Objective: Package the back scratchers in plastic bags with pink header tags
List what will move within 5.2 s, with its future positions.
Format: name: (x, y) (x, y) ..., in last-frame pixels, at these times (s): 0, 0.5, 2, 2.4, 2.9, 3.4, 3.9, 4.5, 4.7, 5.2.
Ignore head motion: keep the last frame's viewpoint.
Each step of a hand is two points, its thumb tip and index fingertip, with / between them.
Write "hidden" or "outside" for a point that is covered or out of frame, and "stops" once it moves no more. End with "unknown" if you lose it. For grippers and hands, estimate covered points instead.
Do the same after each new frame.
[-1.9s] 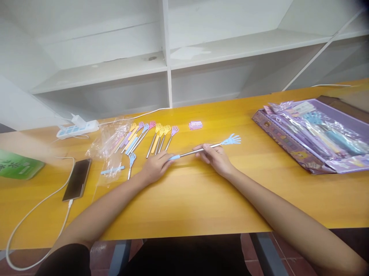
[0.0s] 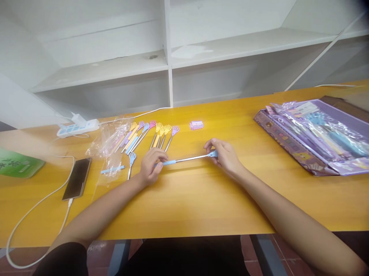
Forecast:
blue telescopic back scratcher: (190, 159) (186, 168) (179, 167) (181, 170) (193, 166) (202, 171) (199, 157) (183, 165) (184, 171) (188, 168)
blue handle sleeve: (169, 163) (171, 169) (142, 168) (144, 171) (133, 171) (122, 172) hidden hidden hidden hidden
left hand: (162, 162)/(167, 161) (167, 171)/(172, 170) (176, 168)/(170, 170) (169, 172)/(171, 174) (115, 167)/(118, 170) (120, 169)/(117, 169) (138, 164)/(136, 165) (171, 170)/(167, 168) (173, 174)/(169, 172) (180, 171)/(172, 171)
right hand: (210, 138)/(206, 149) (197, 151)/(194, 161) (189, 162)/(190, 168) (189, 169)/(191, 176) (259, 160)/(269, 165) (282, 164)/(286, 169) (253, 145)/(258, 152) (190, 171)/(190, 167) (193, 165)/(196, 171) (199, 161)/(209, 173)

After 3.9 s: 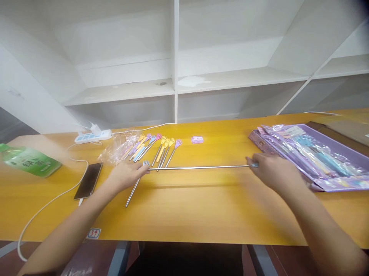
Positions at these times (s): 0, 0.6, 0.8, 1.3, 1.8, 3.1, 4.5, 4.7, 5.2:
blue telescopic back scratcher: (199, 167) (185, 173) (186, 178) (189, 175) (234, 178) (213, 160) (197, 165) (201, 168) (203, 168)
left hand: (146, 170)/(144, 170) (174, 177)/(171, 176) (176, 181)/(173, 179) (182, 177)/(175, 178) (135, 169)/(133, 172) (155, 162)/(151, 165) (138, 163)/(135, 166) (131, 166)/(129, 168) (133, 165)/(133, 166)
right hand: (247, 160)/(252, 167) (191, 177)/(191, 175) (193, 173)/(196, 178) (199, 169)/(207, 181) (347, 177)/(354, 188) (273, 152)/(277, 168) (253, 170)/(252, 170) (273, 173)/(269, 170) (274, 174)/(271, 171)

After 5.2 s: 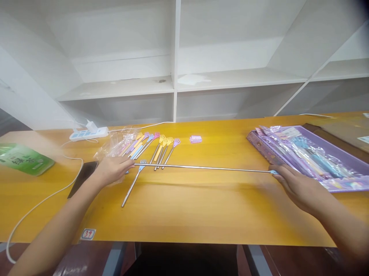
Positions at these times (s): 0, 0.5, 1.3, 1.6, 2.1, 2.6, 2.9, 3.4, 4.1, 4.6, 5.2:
blue telescopic back scratcher: (202, 168) (198, 158) (185, 172) (186, 172) (186, 167) (195, 177) (198, 179) (198, 179) (199, 178) (187, 184) (188, 182)
blue handle sleeve: hidden hidden hidden hidden hidden (191, 189) (193, 190) (192, 191) (193, 191) (185, 195) (185, 198)
clear plastic bag: (118, 171) (118, 171) (118, 171) (118, 171) (118, 171) (118, 171) (119, 169) (117, 168) (118, 158) (129, 167) (137, 174)
left hand: (131, 164)/(131, 165) (141, 158)/(141, 159) (176, 175)/(176, 174) (181, 175)/(179, 175) (179, 173)/(178, 174) (168, 173)/(164, 175) (123, 182)/(119, 171) (118, 191)/(115, 181) (115, 169)/(111, 170) (126, 182)/(124, 184) (135, 188)/(134, 182)
right hand: (272, 175)/(269, 171) (248, 158)/(246, 155) (189, 174)/(190, 171) (190, 172)/(191, 170) (195, 166)/(194, 163) (200, 158)/(200, 159) (201, 158)/(200, 159) (200, 158)/(200, 158) (200, 158)/(199, 158) (189, 166)/(189, 162) (141, 161)/(144, 165)

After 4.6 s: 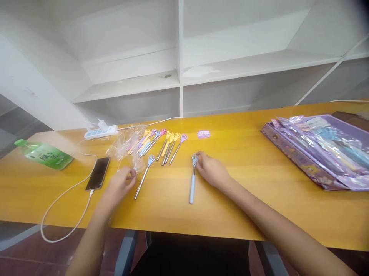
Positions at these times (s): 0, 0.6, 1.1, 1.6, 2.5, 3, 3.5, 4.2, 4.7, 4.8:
blue telescopic back scratcher: (193, 178) (194, 176) (194, 176) (194, 176) (194, 176) (197, 174) (200, 163) (204, 160) (205, 159) (209, 158)
blue handle sleeve: (192, 189) (192, 192) (192, 192) (192, 192) (192, 192) (209, 196) (205, 182) (206, 180) (212, 178) (214, 177)
clear plastic bag: (137, 162) (145, 168) (147, 171) (189, 155) (182, 165) (172, 153) (180, 158) (189, 160) (180, 158) (175, 149)
clear plastic bag: hidden (145, 168) (145, 174) (134, 164) stops
left hand: (135, 176)/(133, 178) (143, 182)/(142, 176) (148, 178)/(144, 163) (131, 185)/(132, 172) (188, 180)/(185, 156) (179, 164)/(174, 150) (181, 164)/(179, 154) (179, 175)/(182, 167) (177, 168)/(171, 148) (177, 166)/(167, 144)
right hand: (196, 161)/(196, 157) (148, 156)/(151, 160) (150, 151)/(154, 156) (197, 141)/(196, 147) (199, 159)/(199, 157) (197, 173)/(200, 175) (190, 165)/(190, 162) (194, 162)/(195, 164) (197, 165)/(198, 166) (199, 161)/(200, 163)

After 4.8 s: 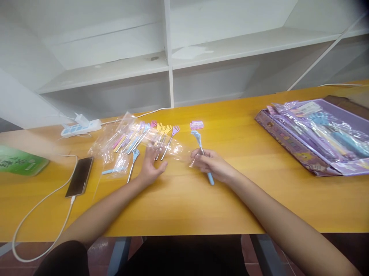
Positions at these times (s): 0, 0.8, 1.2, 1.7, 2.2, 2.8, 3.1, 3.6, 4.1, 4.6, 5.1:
blue telescopic back scratcher: (204, 157) (196, 164) (194, 164) (197, 164) (200, 164) (204, 160) (204, 160) (213, 147) (204, 149) (202, 154) (204, 153)
blue handle sleeve: (209, 176) (206, 182) (202, 184) (205, 184) (207, 182) (209, 179) (209, 179) (217, 168) hidden hidden hidden
clear plastic bag: (164, 144) (166, 166) (168, 166) (170, 166) (166, 163) (164, 163) (165, 163) (172, 155) stops
left hand: (168, 163)/(156, 139) (180, 180)/(175, 164) (179, 177)/(174, 163) (179, 179)/(176, 160) (177, 179)/(172, 153) (176, 175)/(173, 155) (175, 174)/(172, 156) (170, 163)/(164, 149) (168, 159)/(161, 147) (170, 162)/(163, 148) (169, 161)/(164, 149)
right hand: (192, 157)/(193, 159) (185, 167)/(186, 166) (183, 167)/(185, 167) (182, 167)/(190, 165) (184, 165)/(186, 166) (188, 161)/(189, 164) (187, 162)/(195, 163) (204, 142)/(202, 145) (204, 150)/(211, 160) (203, 156)/(207, 163) (205, 156)/(207, 162)

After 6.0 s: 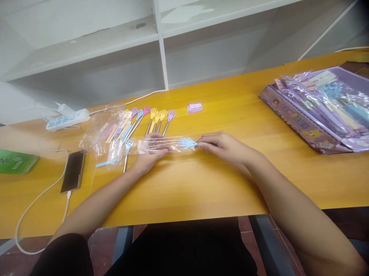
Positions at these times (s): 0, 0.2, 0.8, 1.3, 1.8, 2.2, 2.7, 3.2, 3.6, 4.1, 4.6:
blue telescopic back scratcher: (196, 143) (192, 147) (180, 156) (180, 157) (172, 148) (169, 151) (160, 150) (161, 152) (162, 148) (172, 143) (169, 143)
blue handle sleeve: hidden hidden hidden hidden (184, 153) (182, 157) (170, 155) (169, 158) (170, 154) (174, 152) (172, 150)
clear plastic bag: (166, 145) (162, 147) (152, 150) (155, 149) (147, 140) (149, 143) (154, 146) (156, 149) (162, 149) (173, 146) (168, 141)
left hand: (169, 151)/(162, 139) (172, 155)/(167, 139) (180, 159)/(174, 149) (178, 157)/(176, 158) (170, 148)/(165, 147) (175, 156)/(171, 150) (181, 167)/(180, 161) (183, 181)/(180, 179) (175, 162)/(179, 169) (176, 155)/(177, 157) (176, 157)/(176, 151)
right hand: (199, 146)/(198, 152) (194, 149)/(192, 154) (182, 157)/(178, 161) (179, 159)/(183, 151) (189, 158)/(190, 158) (184, 163)/(184, 159) (184, 165)/(182, 164) (180, 169)/(182, 170) (184, 164)/(185, 163) (183, 166)/(182, 166) (185, 169)/(177, 165)

